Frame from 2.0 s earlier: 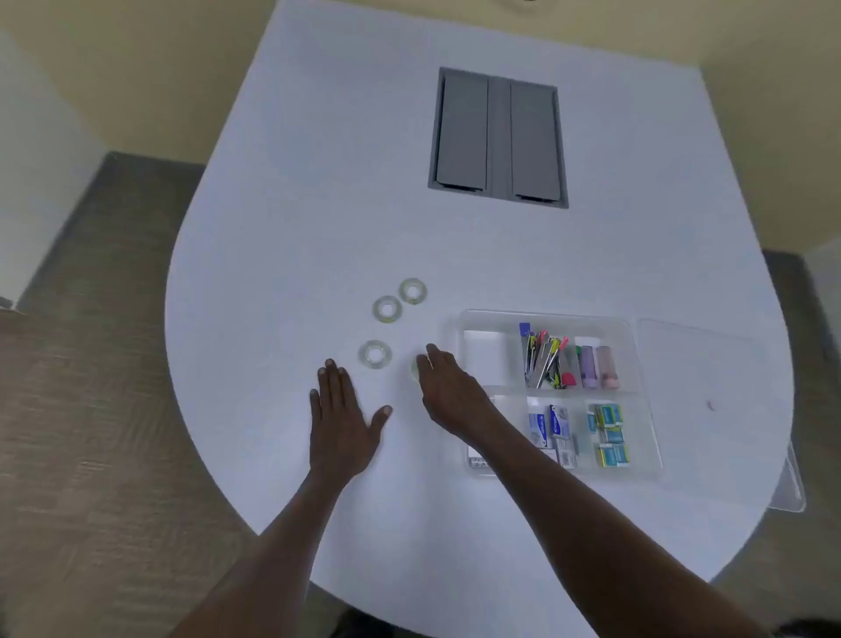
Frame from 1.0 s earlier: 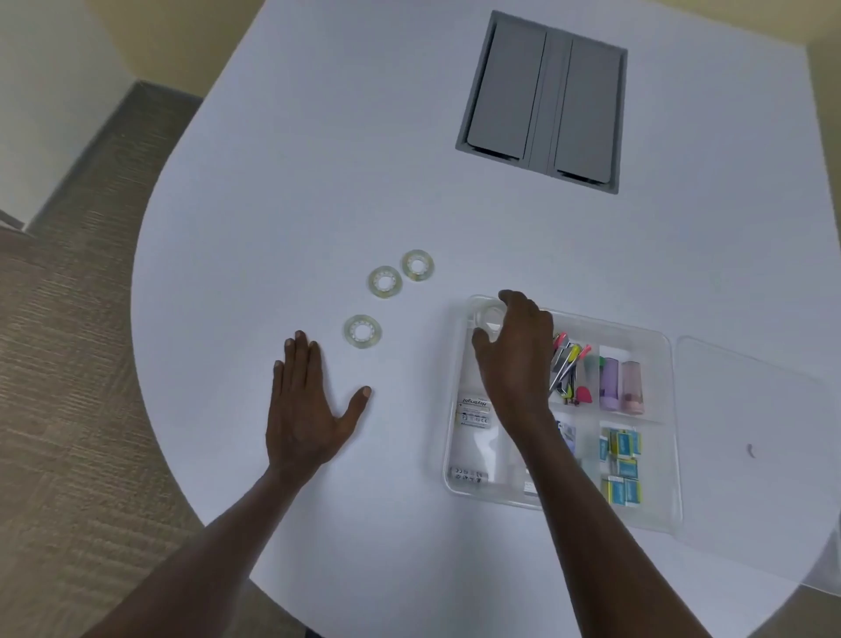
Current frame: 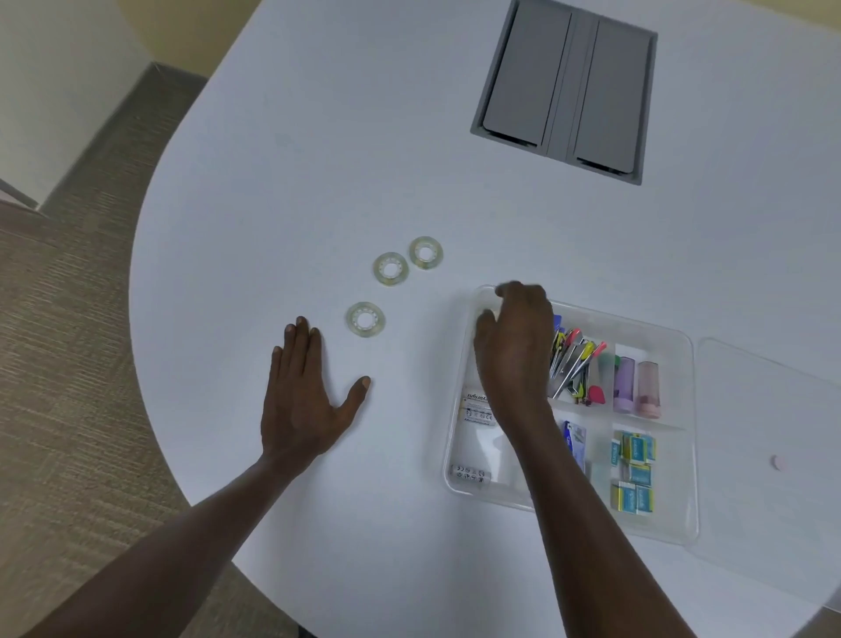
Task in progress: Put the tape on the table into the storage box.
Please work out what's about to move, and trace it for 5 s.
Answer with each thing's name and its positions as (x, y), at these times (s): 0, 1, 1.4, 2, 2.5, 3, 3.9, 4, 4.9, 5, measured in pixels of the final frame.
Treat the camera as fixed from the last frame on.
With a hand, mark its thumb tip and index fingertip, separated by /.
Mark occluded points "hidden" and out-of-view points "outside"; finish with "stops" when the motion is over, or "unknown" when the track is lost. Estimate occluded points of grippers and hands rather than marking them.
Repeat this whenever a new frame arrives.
clear tape roll: (365, 318) (468, 305) (495, 338) (487, 362) stops
clear tape roll: (390, 268) (390, 268) (390, 268) (390, 268) (390, 268) (390, 268) (517, 306) (509, 323) (490, 323) (490, 323)
right hand: (496, 319)/(500, 296) (459, 327)/(477, 281) (484, 356)/(503, 319) (501, 360)/(503, 343) (512, 357)/(513, 315) (439, 292)/(423, 268) (503, 312)/(532, 284) (499, 330)/(523, 304) (477, 334)/(500, 307) (479, 337)/(500, 307)

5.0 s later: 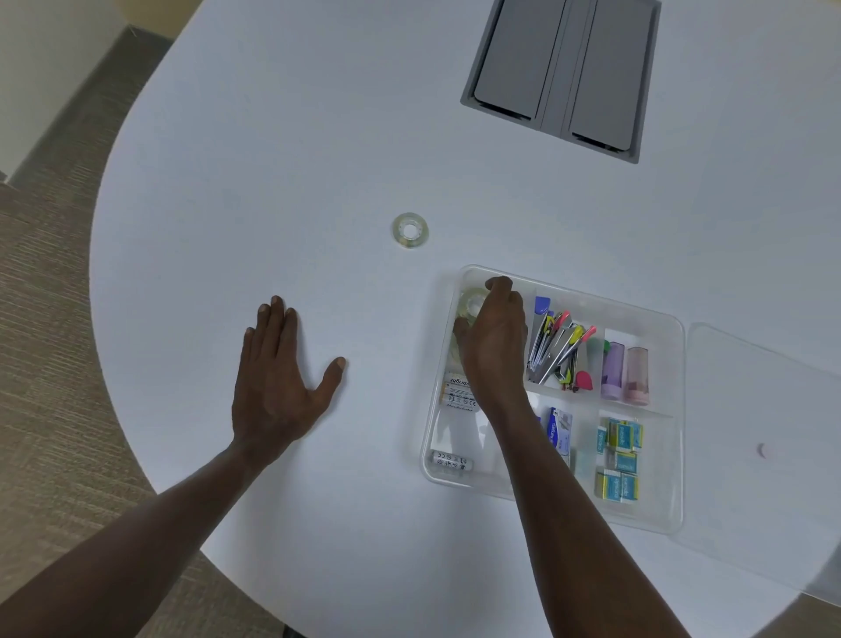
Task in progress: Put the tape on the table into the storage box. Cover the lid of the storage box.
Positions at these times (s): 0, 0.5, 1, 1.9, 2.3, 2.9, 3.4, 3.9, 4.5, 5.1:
clear tape roll: (410, 230) (410, 230) (410, 230) (401, 229) (443, 213) (474, 344) (467, 341) (469, 343) (473, 347) (476, 352)
right hand: (464, 319)/(486, 288) (472, 321)/(498, 292) (475, 319)/(504, 292) (412, 245)/(399, 204) (435, 225)/(437, 187) (463, 346)/(494, 322) (453, 350)/(484, 321) (469, 342)/(469, 331) (467, 346)/(475, 334) (497, 348)/(495, 342)

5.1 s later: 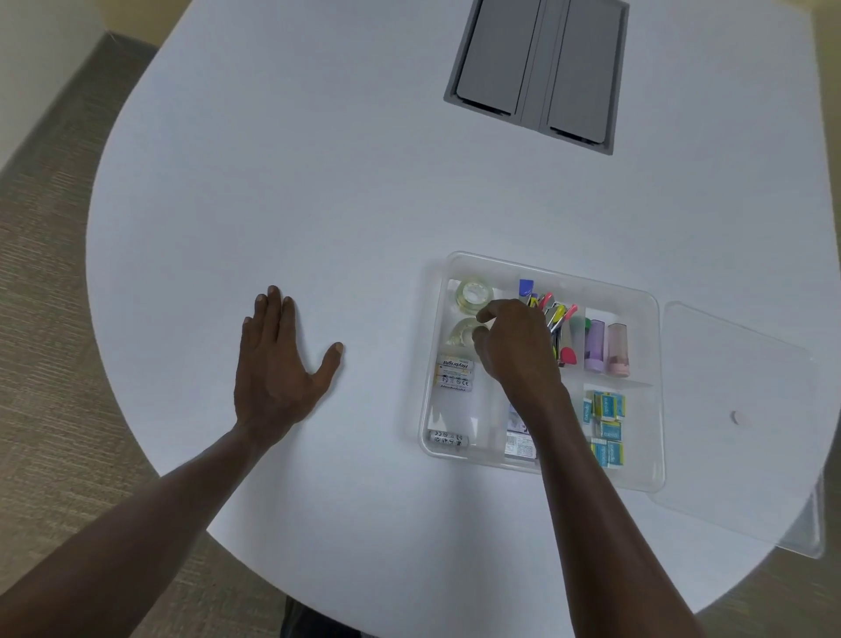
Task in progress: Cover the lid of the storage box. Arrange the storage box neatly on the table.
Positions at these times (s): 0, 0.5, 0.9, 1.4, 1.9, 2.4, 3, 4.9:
clear plastic box lid: (736, 417) (736, 417) (736, 417) (736, 417) (728, 416) (779, 415) outside (525, 364)
left hand: (334, 345)/(281, 303) (341, 312)/(294, 293) (461, 298)/(421, 264) (674, 373)/(629, 341) (730, 409)/(688, 375) (734, 383)/(689, 365) (759, 217)/(713, 189) (436, 352)/(432, 329)
right hand: (486, 326)/(484, 322) (506, 354)/(499, 343) (584, 388)/(574, 379) (731, 454)/(720, 436) (679, 509)/(681, 510) (787, 511)/(776, 489) outside (658, 395)/(662, 385)

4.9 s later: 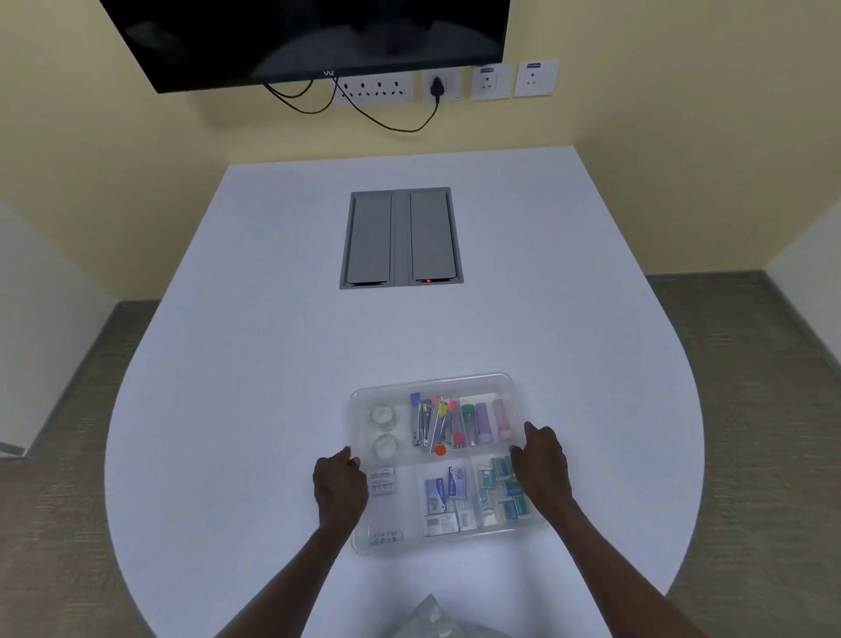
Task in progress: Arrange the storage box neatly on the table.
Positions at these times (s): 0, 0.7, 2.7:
left hand: (351, 470)/(350, 454) (389, 441)/(359, 394) (401, 566)/(360, 459)
right hand: (519, 447)/(524, 438) (488, 439)/(498, 382) (507, 525)/(512, 456)

